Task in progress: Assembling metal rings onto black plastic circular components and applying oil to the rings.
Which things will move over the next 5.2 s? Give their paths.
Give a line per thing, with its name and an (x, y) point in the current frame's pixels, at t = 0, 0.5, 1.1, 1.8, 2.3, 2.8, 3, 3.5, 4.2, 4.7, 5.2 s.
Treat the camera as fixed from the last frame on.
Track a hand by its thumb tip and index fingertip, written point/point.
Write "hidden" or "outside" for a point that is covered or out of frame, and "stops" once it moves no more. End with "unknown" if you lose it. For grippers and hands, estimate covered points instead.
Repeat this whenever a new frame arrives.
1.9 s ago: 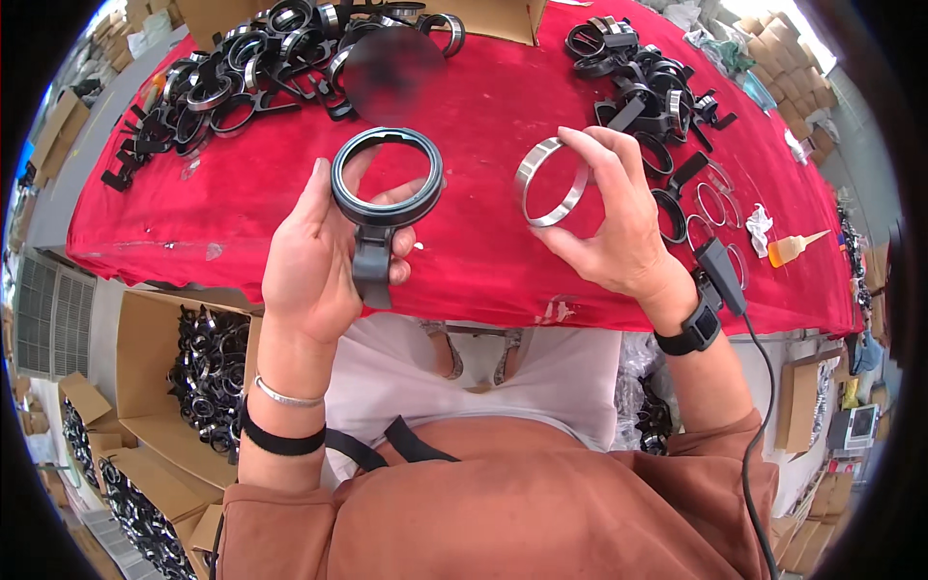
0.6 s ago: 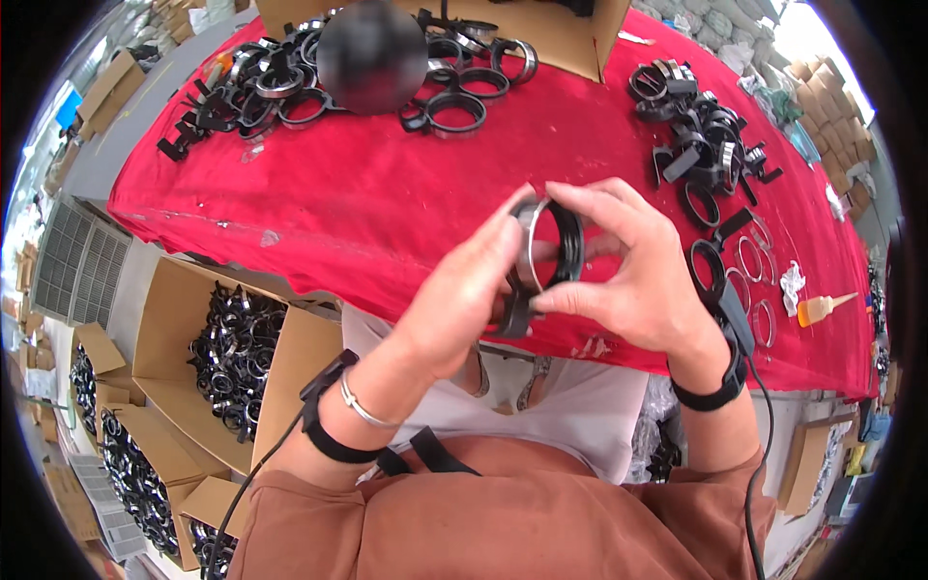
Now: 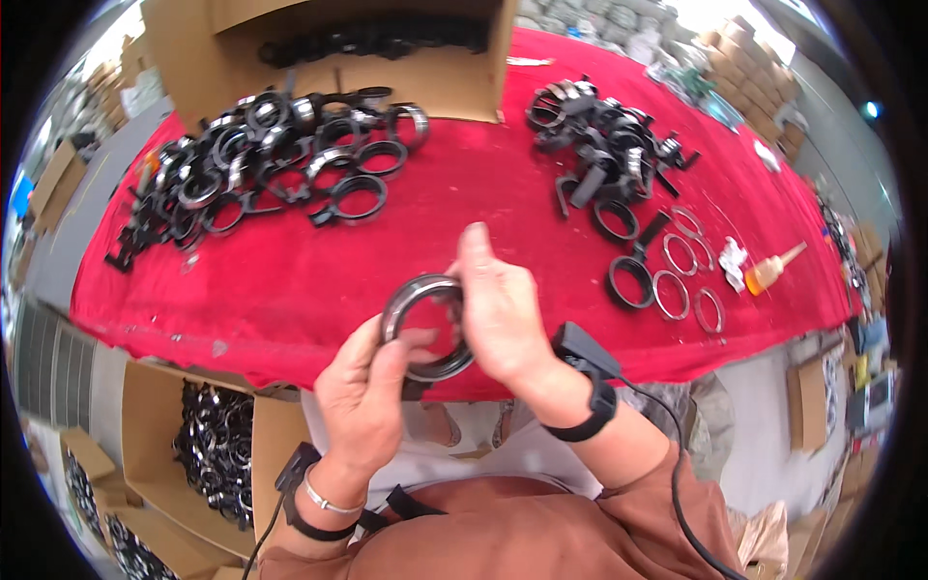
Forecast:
black plastic ring holder: (429, 328) (368, 200) (369, 167) stops
silver metal ring: (429, 326) (369, 199) (371, 173) stops
black plastic ring holder: (615, 219) (615, 219) (612, 217) (512, 237) (519, 302) (436, 302) (431, 309) (433, 313) (465, 328) (483, 334) (476, 334)
silver metal ring: (670, 294) (670, 294) (670, 294) (670, 294) (674, 290) (569, 313) (565, 307) (548, 308) (536, 310) (478, 329) (475, 331)
left hand: (396, 344)/(401, 308) (355, 224)/(347, 202) (463, 236)/(478, 200) (496, 240)/(517, 245) (499, 303)/(523, 308) (385, 290)/(449, 296) (371, 295)/(440, 300) (373, 302)/(429, 293) (410, 310)/(460, 304) (434, 320)/(476, 305) (441, 330)/(460, 321)
right hand: (477, 227)/(447, 298) (458, 275)/(472, 254) (614, 234)/(619, 229) (683, 291)/(706, 260) (666, 315)/(690, 261) (582, 313)/(576, 266) (557, 322)/(593, 283) (574, 326)/(532, 293) (544, 352)/(522, 278) (490, 373)/(468, 285) (541, 249)/(498, 294)

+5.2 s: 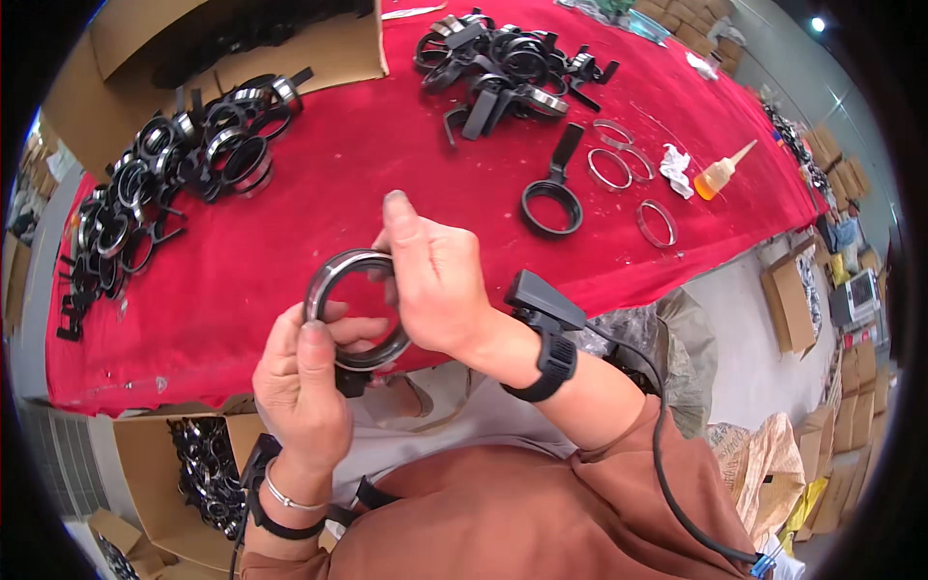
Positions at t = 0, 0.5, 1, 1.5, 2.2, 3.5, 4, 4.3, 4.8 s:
black plastic ring holder: (358, 310) (314, 120) (323, 107) stops
silver metal ring: (358, 307) (318, 120) (324, 107) stops
black plastic ring holder: (551, 207) (551, 207) (519, 236) (475, 167) (478, 163) (477, 153) (239, 113) (247, 113) (247, 113)
silver metal ring: (609, 168) (609, 168) (609, 168) (596, 169) (577, 210) (476, 149) (239, 113) (247, 113) (247, 113)
left hand: (307, 317)/(337, 301) (302, 115)/(297, 85) (499, 257)/(505, 224) (433, 153)/(467, 175) (432, 136)/(470, 132) (438, 133)/(450, 147) (239, 120)/(221, 75) (266, 42)/(284, 19) (782, 97)/(715, 53)
right hand: (395, 199)/(374, 261) (579, 215)/(600, 189) (593, 232)/(589, 222) (592, 194)/(615, 141) (579, 235)/(570, 176) (509, 93)/(480, 139) (569, 255)/(567, 241) (662, 259)/(680, 242) (647, 269)/(686, 243)

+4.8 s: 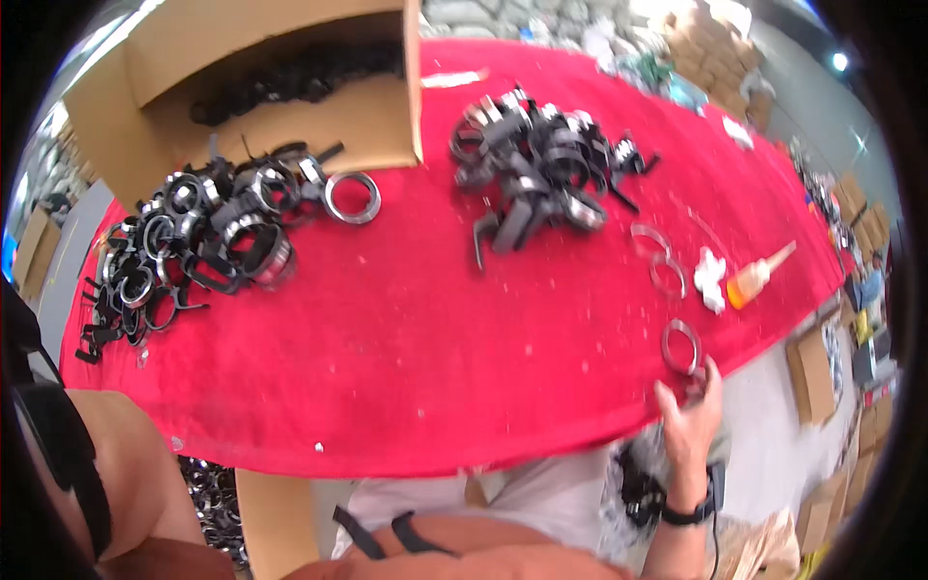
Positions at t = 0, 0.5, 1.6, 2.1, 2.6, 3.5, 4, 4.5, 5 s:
black plastic ring holder: hidden (552, 141) (501, 277) (511, 275) (534, 304) (545, 316) (553, 307) (489, 224) (404, 173)
silver metal ring: (682, 348) hidden (676, 348) (669, 336) (641, 356) (578, 316) (549, 301) (482, 215) (407, 174)
right hand: (665, 394)/(709, 365) (535, 169)/(547, 154) (657, 365)/(702, 332) (662, 362)/(686, 310) (643, 394)/(650, 324) (579, 350)/(597, 273) (566, 326)/(580, 262) (565, 214)/(540, 247) (584, 242)/(606, 225)

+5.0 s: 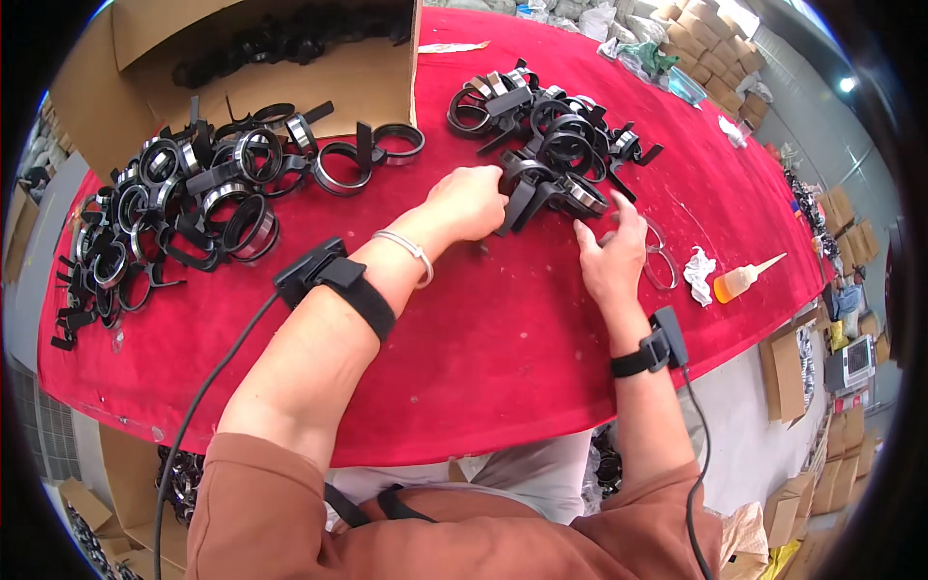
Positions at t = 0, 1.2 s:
tangled black plastic ring holders: (510, 196) (445, 135)
left hand: (499, 199)/(489, 180) (405, 126)/(423, 126)
right hand: (581, 224)/(604, 209) (680, 209)/(700, 207)

